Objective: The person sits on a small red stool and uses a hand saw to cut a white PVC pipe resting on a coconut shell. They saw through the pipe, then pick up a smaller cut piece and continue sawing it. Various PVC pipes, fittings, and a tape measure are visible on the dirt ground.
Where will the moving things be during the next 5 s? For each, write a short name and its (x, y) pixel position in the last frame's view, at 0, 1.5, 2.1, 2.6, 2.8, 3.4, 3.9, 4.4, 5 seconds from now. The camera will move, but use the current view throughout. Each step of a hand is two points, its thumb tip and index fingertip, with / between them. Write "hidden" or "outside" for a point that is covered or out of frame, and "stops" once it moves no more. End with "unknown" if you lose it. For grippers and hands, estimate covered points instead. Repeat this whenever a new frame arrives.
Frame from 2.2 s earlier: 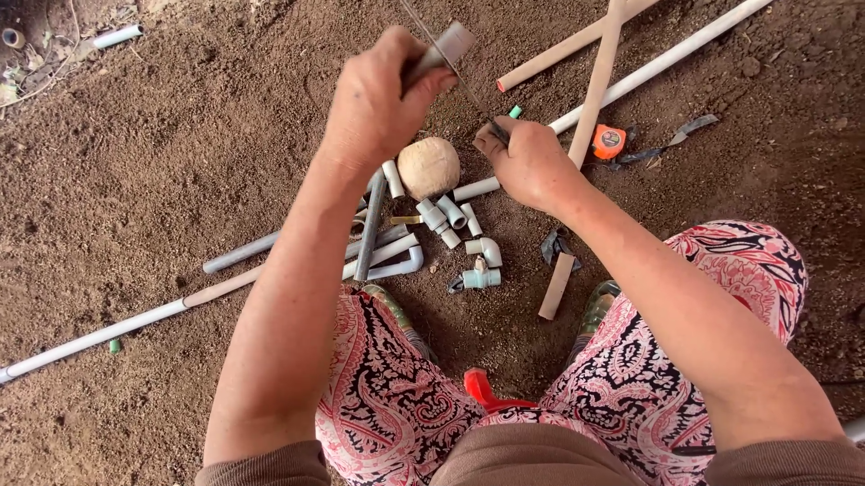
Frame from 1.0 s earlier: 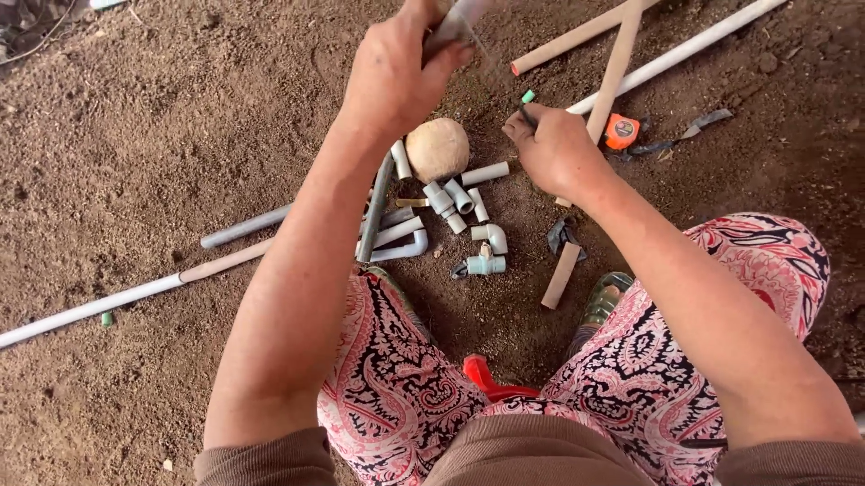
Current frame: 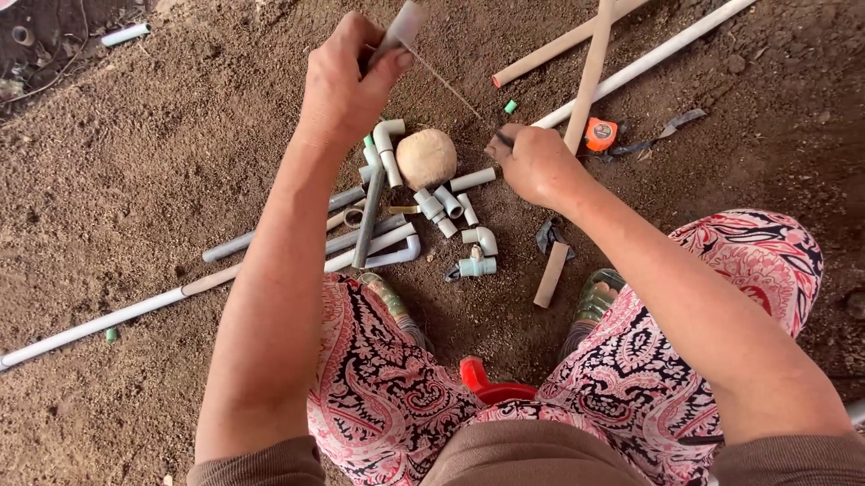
short white PVC pipe: (374, 59) (302, 116) (367, 161) (369, 152) (371, 155) (381, 157) (383, 157) (391, 153) (393, 153)
thin hand saw blade: (447, 85) (443, 104) (433, 148) (429, 139) (430, 140) (421, 120) (425, 121) (442, 137) (418, 91)
left hand: (409, 47)/(382, 52) (338, 94)/(323, 93) (379, 156)/(378, 150) (384, 142)/(384, 137) (389, 143)/(389, 139) (398, 148)/(398, 142) (399, 148)/(400, 143) (408, 144)/(403, 140) (414, 144)/(411, 138)
right hand: (496, 149)/(494, 154) (475, 156)/(476, 142) (471, 189)/(467, 179) (469, 191)/(469, 181) (469, 195)/(469, 183) (451, 169)/(451, 160) (454, 168)/(458, 159) (466, 190)/(469, 177) (446, 137)/(445, 130)

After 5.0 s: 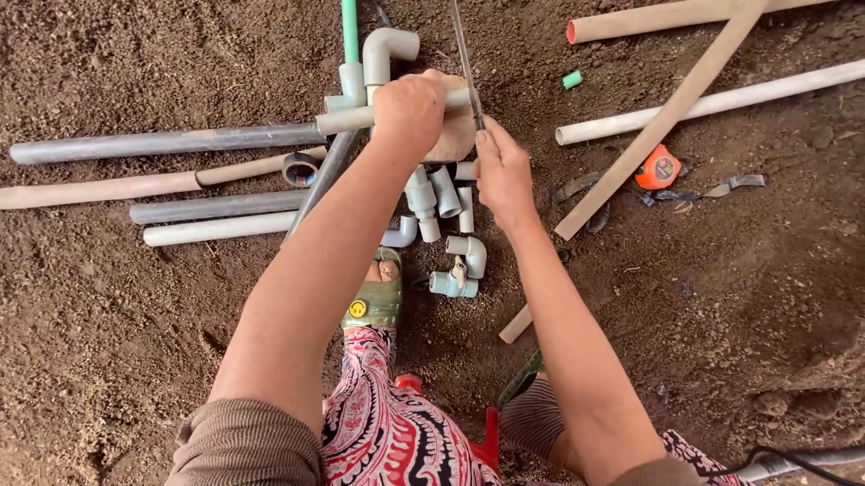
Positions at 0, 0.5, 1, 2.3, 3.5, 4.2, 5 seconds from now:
thin hand saw blade: (464, 53) (482, 142) (469, 67) (468, 69) (472, 68) (477, 88) (480, 110)
left hand: (425, 108)/(422, 97) (420, 111)/(421, 97) (422, 111)/(422, 95) (423, 109)/(424, 95) (469, 158)/(431, 72) (462, 158)/(431, 85) (463, 161)/(429, 81)
right hand: (483, 137)/(480, 117) (500, 226)/(500, 203) (485, 151)/(485, 130) (482, 149)/(486, 128) (485, 152)/(491, 131) (491, 172)/(484, 151) (497, 200)/(495, 176)

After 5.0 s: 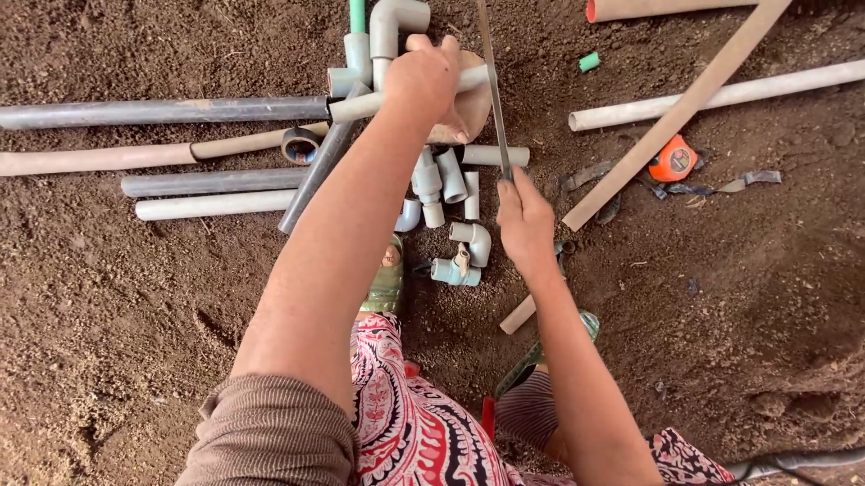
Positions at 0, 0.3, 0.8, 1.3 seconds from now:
thin hand saw blade: (493, 89) (484, 27) (494, 38) (505, 130)
left hand: (471, 143)/(439, 56) (455, 127)/(440, 58) (449, 115)/(440, 57) (462, 134)/(440, 57)
right hand: (506, 185)/(505, 160) (493, 109)/(502, 88) (493, 125)/(505, 100) (506, 221)/(510, 197)

